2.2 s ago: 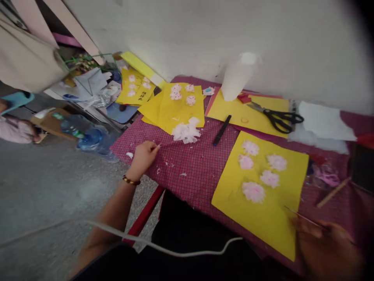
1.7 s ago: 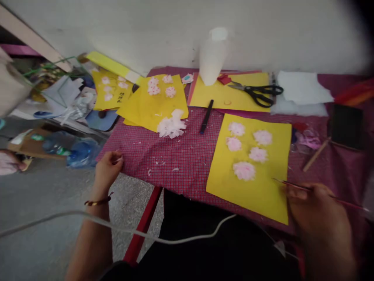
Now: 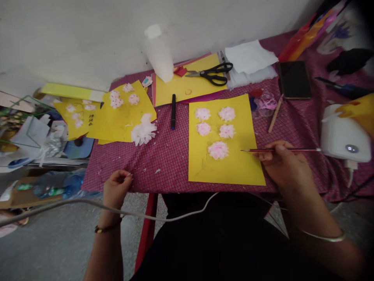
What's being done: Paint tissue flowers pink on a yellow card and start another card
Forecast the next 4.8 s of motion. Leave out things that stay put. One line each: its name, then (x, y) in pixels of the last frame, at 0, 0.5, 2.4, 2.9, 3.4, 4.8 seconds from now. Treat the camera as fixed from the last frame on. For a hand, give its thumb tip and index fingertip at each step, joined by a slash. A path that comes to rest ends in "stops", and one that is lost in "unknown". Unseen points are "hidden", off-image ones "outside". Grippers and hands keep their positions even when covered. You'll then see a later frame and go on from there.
red pencil: (280, 150) (279, 149) (277, 145) (280, 146) (286, 146) (281, 117)
left hand: (133, 175)/(131, 177) (159, 171)/(161, 172) unknown
right hand: (274, 146)/(271, 147) (274, 146)/(270, 147) (278, 141)/(270, 145) (278, 141)/(269, 144) (285, 141)/(276, 144) (272, 114)/(260, 116)

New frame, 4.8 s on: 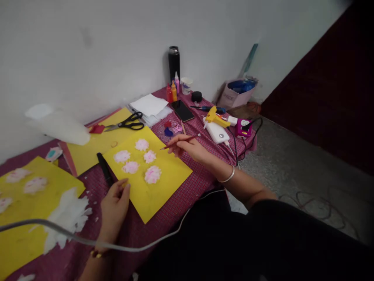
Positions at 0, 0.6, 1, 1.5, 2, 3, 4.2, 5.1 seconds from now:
red pencil: (180, 142) (179, 150) (181, 155) (181, 156) (181, 155) (183, 153) stops
left hand: (127, 186)/(125, 182) (185, 186)/(182, 176) (187, 187)/(182, 176) (188, 187)/(182, 175) (186, 186)/(183, 175) stops
right hand: (175, 143)/(170, 146) (169, 152)/(169, 157) (174, 160)/(173, 161) (173, 161)/(173, 162) (173, 160)/(173, 161) (175, 157)/(175, 158) stops

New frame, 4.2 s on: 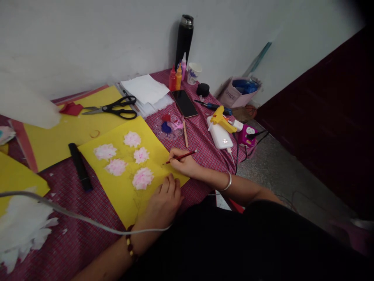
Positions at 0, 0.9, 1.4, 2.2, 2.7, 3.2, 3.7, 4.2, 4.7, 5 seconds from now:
red pencil: (181, 157) (182, 156) (182, 157) (189, 153) (188, 163) (185, 165) stops
left hand: (180, 194)/(177, 181) (180, 193)/(177, 181) (180, 193)/(177, 180) (183, 196)/(177, 180) (185, 204)/(181, 188) (187, 213)/(182, 186) stops
right hand: (171, 161)/(171, 162) (173, 161)/(173, 163) (173, 162)/(173, 163) (174, 154)/(175, 161) (176, 167)/(176, 169) (174, 170)/(173, 172) stops

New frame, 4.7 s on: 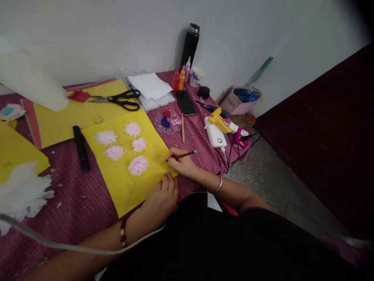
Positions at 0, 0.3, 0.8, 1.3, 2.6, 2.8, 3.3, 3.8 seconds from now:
red pencil: (180, 156) (179, 157) (180, 156) (180, 157) (184, 166) stops
right hand: (170, 159)/(170, 161) (169, 160)/(169, 162) (170, 161)/(170, 162) (169, 161)/(170, 163) (173, 169)/(170, 169) (172, 171)/(170, 171) stops

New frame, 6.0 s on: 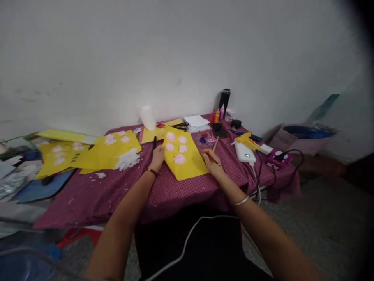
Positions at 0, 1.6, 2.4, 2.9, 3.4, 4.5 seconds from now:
red pencil: (212, 158) (208, 166) (192, 158) (195, 155) (196, 153) (197, 153)
yellow card with five pink tissue flowers: (182, 154) (127, 138) stops
left hand: (170, 144)/(169, 141) (111, 125)/(120, 128) (169, 149)/(167, 142) (138, 147)/(133, 150) (155, 154)/(154, 150) (124, 179)/(118, 183)
right hand: (206, 154)/(203, 154) (195, 163)/(193, 159) (185, 154)/(182, 154) (190, 151)/(187, 152) stops

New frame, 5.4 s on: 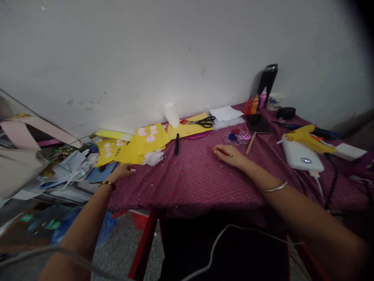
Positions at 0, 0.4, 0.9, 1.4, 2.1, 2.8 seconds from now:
red pencil: (223, 152) (222, 152) (216, 151) (214, 156) (222, 161) (223, 162)
left hand: (138, 166)/(136, 164) (140, 159)/(138, 157) (180, 137)/(178, 134) (207, 127)/(205, 126) (203, 127)/(202, 130) (206, 131)/(205, 129)
right hand: (215, 152)/(214, 155) (216, 152)/(212, 152) (217, 149)/(214, 149) (218, 150)/(216, 150) (218, 151)/(213, 149) (207, 124)/(208, 122)

